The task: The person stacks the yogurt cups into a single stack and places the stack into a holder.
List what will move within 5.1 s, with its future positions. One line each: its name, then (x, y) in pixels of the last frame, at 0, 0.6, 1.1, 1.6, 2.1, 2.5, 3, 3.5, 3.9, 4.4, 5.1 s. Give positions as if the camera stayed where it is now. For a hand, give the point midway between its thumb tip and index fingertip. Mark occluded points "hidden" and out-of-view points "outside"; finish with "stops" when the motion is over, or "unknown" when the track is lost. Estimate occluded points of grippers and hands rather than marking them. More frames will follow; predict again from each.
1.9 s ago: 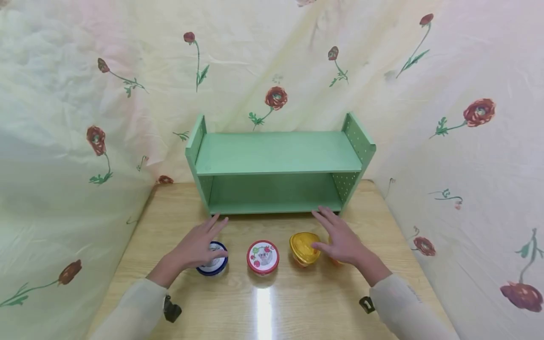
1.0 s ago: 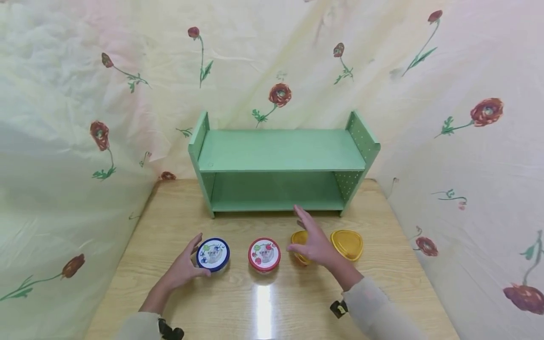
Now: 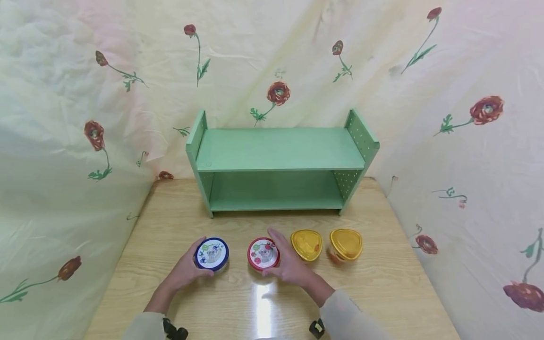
red-rimmed yogurt cup: (264, 254) (263, 254) (263, 255) (263, 253) (262, 249) (260, 245) (253, 240) (244, 235) (236, 232) (226, 233) hidden
right hand: (273, 251) (275, 255) (276, 254) (275, 254) (273, 249) (271, 245) (264, 241) (254, 236) (246, 232) (236, 233) unknown

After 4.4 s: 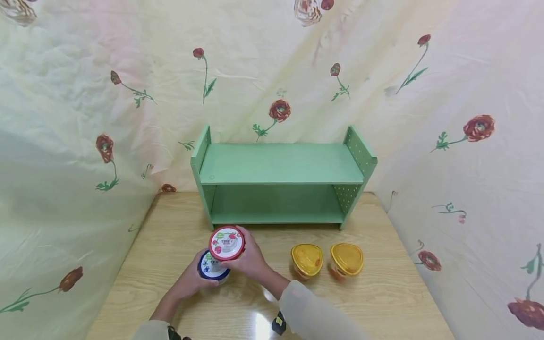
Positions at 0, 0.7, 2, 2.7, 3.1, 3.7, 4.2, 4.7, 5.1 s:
red-rimmed yogurt cup: (227, 244) hidden (212, 249) stops

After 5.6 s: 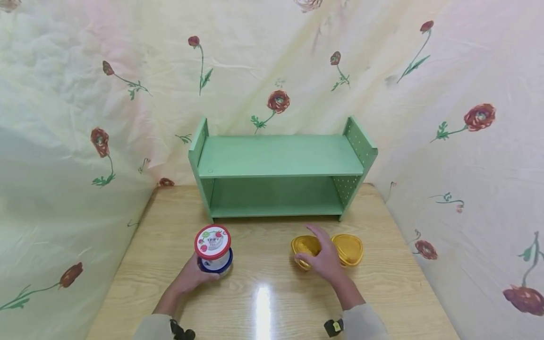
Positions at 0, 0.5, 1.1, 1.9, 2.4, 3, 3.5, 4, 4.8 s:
yellow-lidded yogurt cup: (305, 250) (305, 250) (307, 251) (307, 249) (302, 248) (277, 234) (252, 224) (223, 216) (205, 223)
right hand: (309, 241) (314, 244) (318, 247) (317, 246) (312, 244) (286, 229) (261, 218) (233, 210) (214, 217)

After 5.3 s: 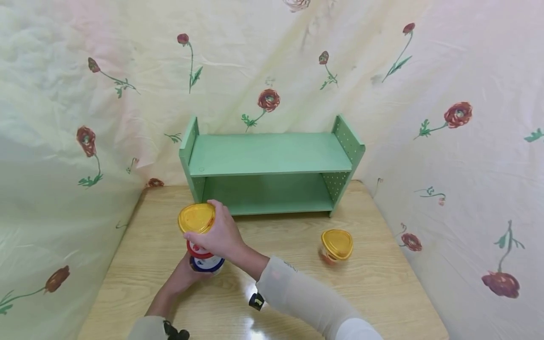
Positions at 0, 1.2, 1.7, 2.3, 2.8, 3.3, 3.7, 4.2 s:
yellow-lidded yogurt cup: (336, 246) (336, 246) (336, 246) (336, 246) (335, 242) (332, 238) (309, 224) (278, 209)
right hand: (205, 217) (259, 201) (312, 212) (345, 234) (348, 241) (343, 236) (318, 223) (286, 206)

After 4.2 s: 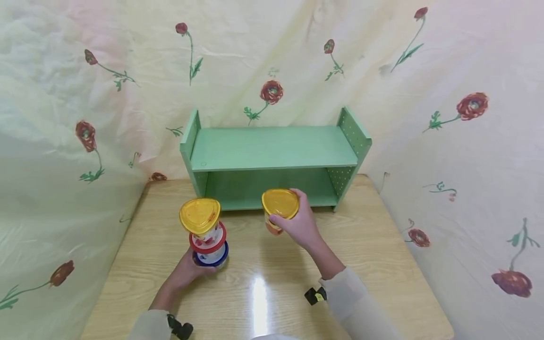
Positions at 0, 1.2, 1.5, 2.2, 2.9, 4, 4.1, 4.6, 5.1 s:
yellow-lidded yogurt cup: (280, 207) (192, 191) (186, 191) (183, 192) (184, 194) (193, 193) stops
right hand: (289, 202) (201, 184) (196, 185) (193, 186) (196, 185) (235, 206) (236, 212) (236, 234) (223, 245)

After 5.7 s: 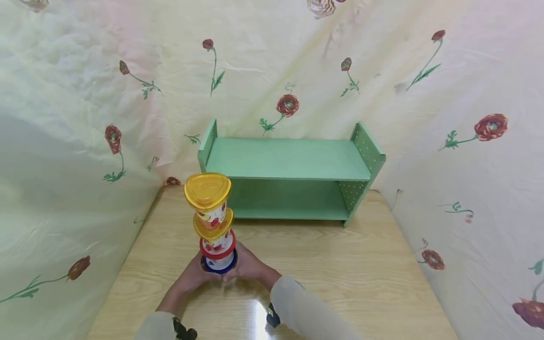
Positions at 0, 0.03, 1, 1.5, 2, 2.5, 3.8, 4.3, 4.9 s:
blue-rimmed yogurt cup: (219, 267) (219, 267) (219, 267) (220, 266) (221, 266) (224, 266) (248, 250) (256, 244) (261, 239)
red-rimmed yogurt cup: (218, 249) (217, 249) (218, 249) (218, 248) (219, 248) (222, 248) (246, 231) (255, 225) (261, 218)
yellow-lidded yogurt cup: (213, 227) (213, 227) (214, 227) (214, 227) (215, 227) (219, 227) (244, 211) (254, 203) (260, 195)
yellow-lidded yogurt cup: (208, 196) (208, 197) (209, 197) (209, 196) (210, 196) (214, 196) (241, 180) (252, 170) (258, 161)
left hand: (229, 258) (229, 258) (228, 257) (217, 255) (201, 201) (208, 172) (216, 169) stops
right hand: (226, 261) (226, 261) (226, 258) (226, 258) (226, 256) (230, 257) (253, 244) (261, 240) (267, 234)

